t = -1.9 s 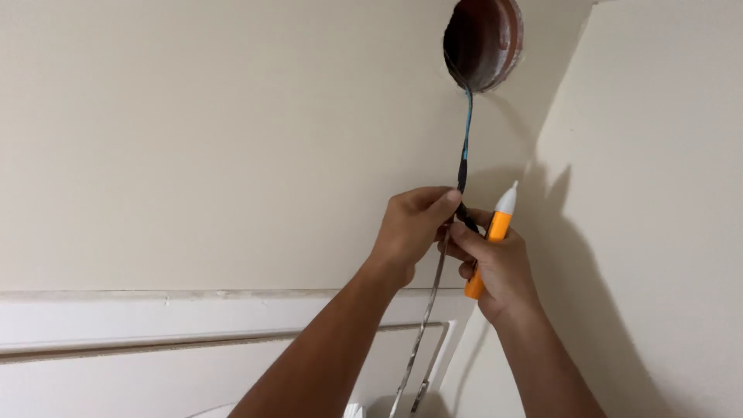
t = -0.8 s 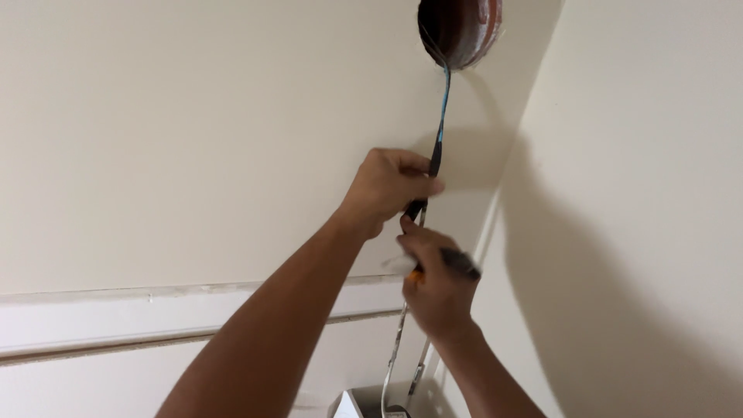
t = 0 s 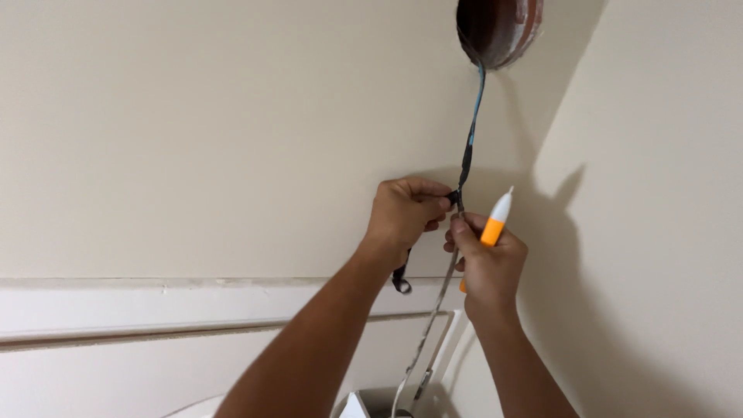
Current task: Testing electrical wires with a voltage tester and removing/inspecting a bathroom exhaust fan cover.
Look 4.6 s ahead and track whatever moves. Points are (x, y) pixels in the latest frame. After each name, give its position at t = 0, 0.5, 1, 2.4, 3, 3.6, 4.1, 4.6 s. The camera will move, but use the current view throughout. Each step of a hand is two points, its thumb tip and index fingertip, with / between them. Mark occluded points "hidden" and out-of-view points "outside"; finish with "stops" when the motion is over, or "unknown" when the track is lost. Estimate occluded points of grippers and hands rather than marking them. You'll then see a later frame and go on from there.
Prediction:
orange and white voltage tester pen: (491, 233) (492, 244) (492, 242) (435, 281) (479, 232) (485, 243) (506, 251) (494, 249)
strip of black electrical tape: (404, 261) (419, 287) (455, 214) (375, 206) (382, 215) (383, 221) (423, 234) (425, 277)
white cord spliced to blue and black wires: (461, 207) (466, 216) (460, 217) (447, 200) (447, 206) (453, 212) (466, 213) (459, 218)
left hand: (448, 201)/(449, 191) (451, 223)/(459, 213) (441, 222)/(449, 203) (434, 191)/(449, 219) (439, 204)/(442, 218) (436, 213)/(439, 229) (454, 232)/(458, 258) (462, 222)/(465, 211)
right hand: (456, 221)/(457, 221) (466, 222)/(457, 226) (450, 222)/(463, 226) (454, 269)/(424, 238) (447, 222)/(444, 217) (450, 236)/(450, 229) (462, 240)/(475, 235) (450, 240)/(474, 234)

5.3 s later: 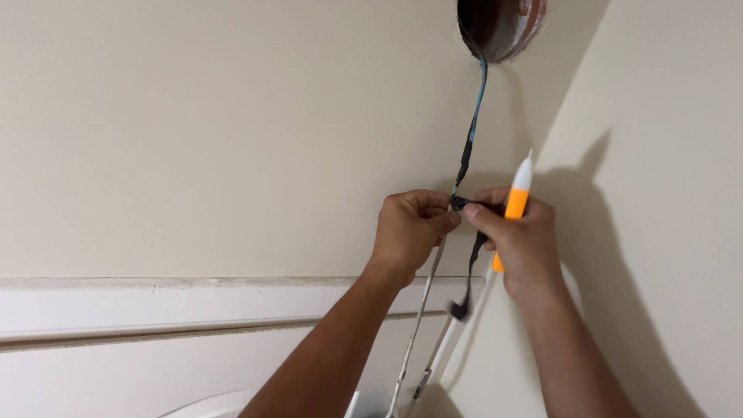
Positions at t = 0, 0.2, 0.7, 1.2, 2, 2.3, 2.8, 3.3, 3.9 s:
orange and white voltage tester pen: (513, 211) (496, 248) (505, 309) (459, 341) outside outside outside outside outside
strip of black electrical tape: (478, 244) (460, 281) (462, 334) (427, 349) outside outside outside outside outside
white cord spliced to blue and black wires: (450, 210) (445, 210) (445, 208) (424, 189) stops
left hand: (457, 218)/(455, 207) (453, 216)/(451, 205) (449, 217)/(449, 202) (419, 348)/(419, 322) outside outside outside outside outside
right hand: (465, 207)/(477, 200) (453, 237)/(462, 229) (465, 296)/(470, 291) (413, 353)/(437, 347) outside outside outside outside outside

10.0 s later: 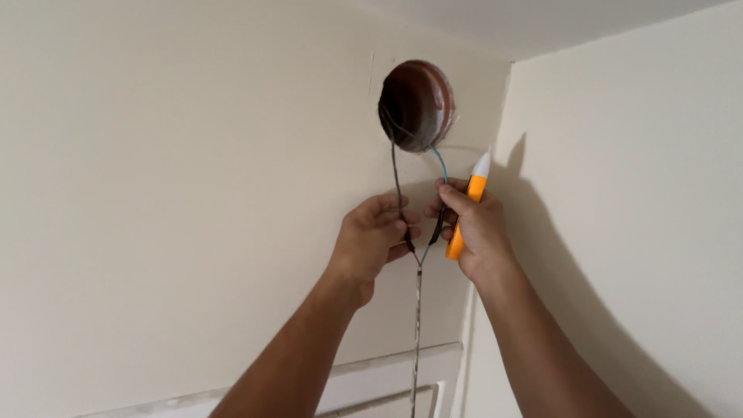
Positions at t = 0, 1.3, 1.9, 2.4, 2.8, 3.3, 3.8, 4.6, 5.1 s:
orange and white voltage tester pen: (469, 206) (448, 248) (440, 246) (440, 257) (442, 257) (519, 406) outside outside outside
white cord spliced to blue and black wires: (420, 266) (407, 272) (406, 270) (404, 271) (401, 266) (388, 405) stops
left hand: (401, 224)/(409, 207) (401, 270)/(404, 245) (400, 264)/(397, 246) (400, 267)/(397, 246) (397, 278)/(389, 245) (308, 414)/(309, 399) unknown
right hand: (440, 188)/(439, 186) (412, 254)/(421, 235) (414, 259)/(414, 233) (403, 255)/(410, 243) (407, 259)/(412, 246) (475, 404)/(474, 390) outside outside outside

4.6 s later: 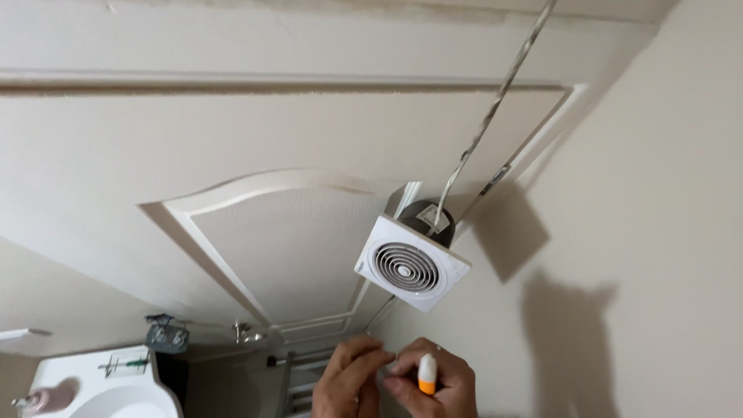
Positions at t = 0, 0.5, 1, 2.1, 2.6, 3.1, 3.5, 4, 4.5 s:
orange and white voltage tester pen: (427, 379) (405, 382) (377, 372) (348, 381) (296, 374) (263, 369) (219, 345) (207, 352) (197, 354)
left hand: (382, 366)/(391, 361) (364, 354)/(373, 362) (358, 361)/(370, 359) outside outside (174, 367)/(161, 367) (177, 355)/(172, 345) (179, 351)/(178, 347) (177, 353)/(176, 350)
right hand: (387, 377)/(398, 373) (370, 374)/(376, 368) (355, 362)/(354, 367) (329, 406)/(330, 396) unknown

